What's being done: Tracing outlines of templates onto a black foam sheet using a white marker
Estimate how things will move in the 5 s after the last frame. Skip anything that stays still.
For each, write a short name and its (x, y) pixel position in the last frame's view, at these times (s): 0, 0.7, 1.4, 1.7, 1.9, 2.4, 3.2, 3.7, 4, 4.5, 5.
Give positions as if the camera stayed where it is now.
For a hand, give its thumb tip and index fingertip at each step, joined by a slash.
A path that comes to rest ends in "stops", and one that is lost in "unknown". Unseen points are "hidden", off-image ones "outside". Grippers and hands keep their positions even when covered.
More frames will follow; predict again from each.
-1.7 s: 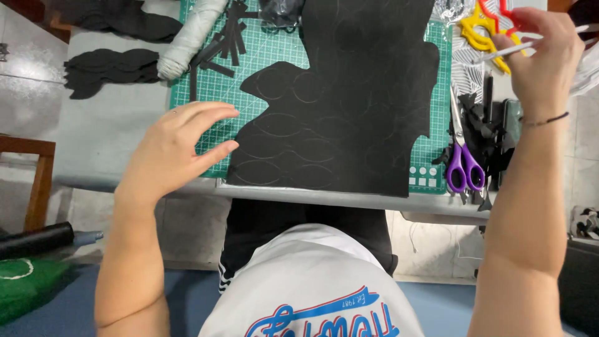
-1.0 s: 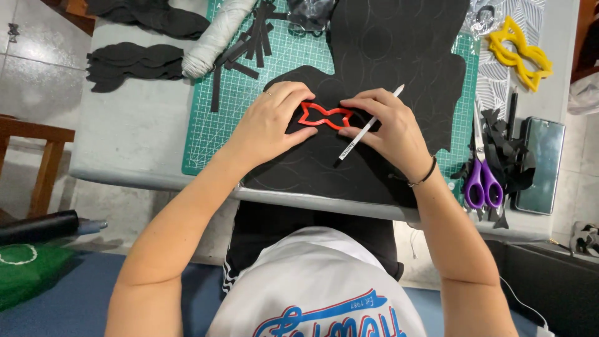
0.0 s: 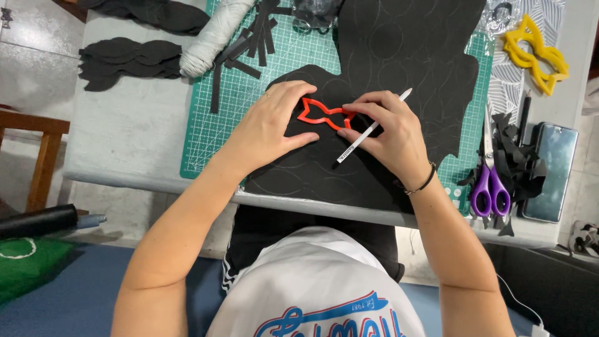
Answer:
red bow-shaped template: (327, 115) (327, 118) (331, 123) (328, 125) (318, 123) (317, 122) (432, 88) (377, 111) (366, 122) (366, 122) (358, 129)
white marker pen: (373, 126) (373, 127) (423, 130) (383, 81) (363, 97) (441, 99) (464, 117) (408, 98) (427, 98) (409, 121) (402, 121)
black foam sheet: (384, 107) (384, 107) (384, 107) (384, 107) (384, 107) (384, 107) (384, 107) (378, 114) (373, 118) (355, 131) (351, 133)
left hand: (316, 139)/(315, 90) (316, 122)/(309, 93) (320, 121)/(312, 103) (318, 121)/(312, 104) (317, 121)/(310, 104) (320, 120)/(311, 104) (318, 126)/(312, 88) (346, 147)/(333, 99) (339, 178)/(324, 136) (311, 153)/(300, 105) (328, 144)/(321, 117)
right hand: (340, 128)/(345, 106) (340, 127)/(345, 106) (401, 99)/(375, 107) (341, 96)/(355, 89) (324, 99)/(339, 101) (403, 74)/(405, 63) (432, 98)/(439, 72) (381, 104)/(369, 77) (394, 119)/(395, 78) (373, 139)/(380, 104) (366, 132)/(368, 110)

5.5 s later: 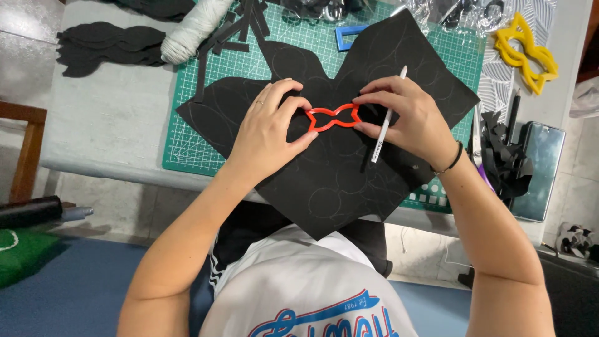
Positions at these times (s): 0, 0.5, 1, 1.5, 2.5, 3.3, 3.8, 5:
red bow-shaped template: (334, 118) (329, 119) (323, 120) (314, 120) (311, 117) (310, 120) (310, 121) (305, 119)
white marker pen: (388, 115) (385, 115) (383, 116) (376, 115) stops
left hand: (315, 134)/(305, 109) (314, 132)/(304, 110) (311, 135)/(300, 115) (304, 147)/(296, 104) (312, 166)/(297, 99) (305, 133)/(297, 109) stops
right hand: (354, 123)/(355, 100) (351, 123)/(352, 100) (347, 125)/(350, 103) (342, 124)/(344, 102) (341, 123)/(344, 101) stops

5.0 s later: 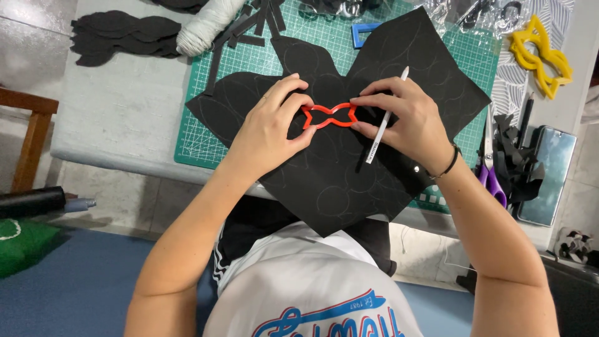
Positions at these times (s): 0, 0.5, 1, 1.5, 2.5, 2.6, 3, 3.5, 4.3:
red bow-shaped template: (330, 116) (330, 116) (319, 116) (313, 115) (314, 116) (313, 115) (313, 117) (314, 114) (320, 116)
white marker pen: (387, 115) (396, 120) (369, 101) (357, 106) (360, 110) (362, 109) (362, 110) (358, 108) (361, 92)
right hand: (351, 121)/(355, 101) (362, 109)/(359, 96) (325, 104)/(344, 105) (317, 105)/(332, 108) (318, 108)/(335, 116) (319, 107)/(335, 115) (318, 113)/(335, 118) (314, 115)/(331, 119) (322, 108)/(336, 112)

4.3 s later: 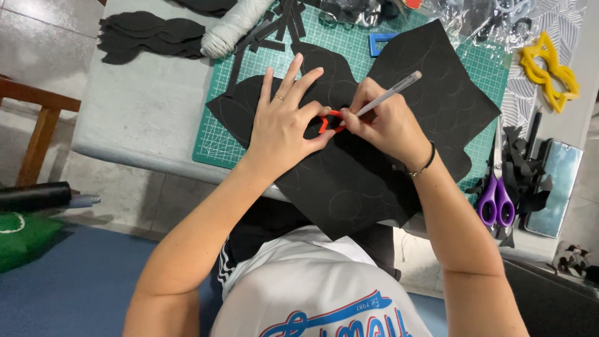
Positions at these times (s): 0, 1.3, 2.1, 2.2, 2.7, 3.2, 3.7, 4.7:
red bow-shaped template: (339, 120) (343, 122) (339, 123) (339, 122) (343, 122) (345, 121) (348, 120) (354, 121)
white marker pen: (381, 98) (396, 109) (379, 126) (379, 124) (390, 127) (396, 121) (397, 125) (416, 122)
left hand: (334, 127)/(322, 117) (334, 130)/(325, 116) (333, 131)/(323, 118) (333, 130)/(323, 118) (333, 128)/(322, 119) (333, 129)/(324, 118) (337, 127)/(326, 116) (356, 126)/(352, 116)
right hand: (341, 112)/(355, 117) (359, 110)/(380, 108) (343, 116)/(359, 121) (345, 116)/(361, 121) (353, 116)/(366, 120) (359, 111)/(375, 119) (372, 118)/(369, 103) (393, 110)/(379, 100)

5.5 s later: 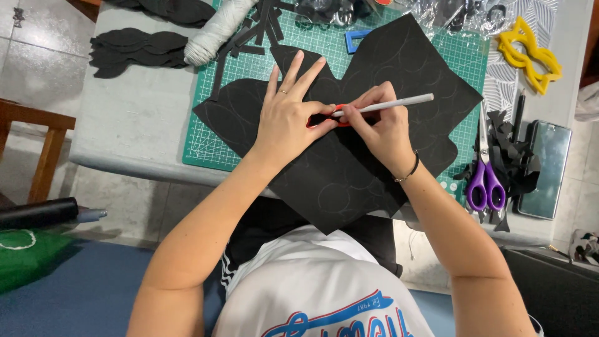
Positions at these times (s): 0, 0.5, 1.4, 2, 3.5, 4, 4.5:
red bow-shaped template: (332, 115) (332, 115) (332, 116) (332, 116) (293, 93) hidden hidden
white marker pen: (384, 106) (381, 111) (386, 108) (389, 109) (479, 84) (506, 86) (487, 105)
left hand: (337, 120)/(332, 113) (338, 119)/(331, 115) (337, 120)/(331, 114) (336, 120)/(331, 113) (287, 106)/(279, 84) unknown
right hand: (346, 106)/(360, 109) (349, 105)/(363, 112) (352, 102)/(366, 110) (354, 107)/(368, 113) (448, 68)/(459, 76) (481, 68)/(487, 76) (473, 71)/(468, 59)

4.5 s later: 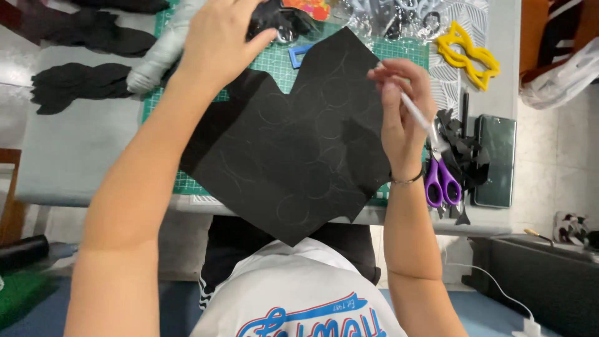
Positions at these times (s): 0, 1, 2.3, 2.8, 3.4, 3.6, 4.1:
white marker pen: (412, 108) (437, 81) hidden (492, 76) (512, 72) (468, 119) (363, 206)
black foam sheet: (298, 139) (308, 133) (309, 93) (309, 103) stops
large yellow bow-shaped template: (467, 55) (467, 55) (467, 55) (488, 58) (509, 62) (413, 92) (315, 182)
left hand: (266, 43)/(259, 12) (207, 156)/(171, 93) (204, 110)/(183, 95) (194, 133)/(178, 116) (197, 163)/(184, 154) (214, 167)/(202, 155) (295, 193)/(295, 144)
right hand: (394, 78)/(389, 66) (405, 93)/(424, 72) unknown

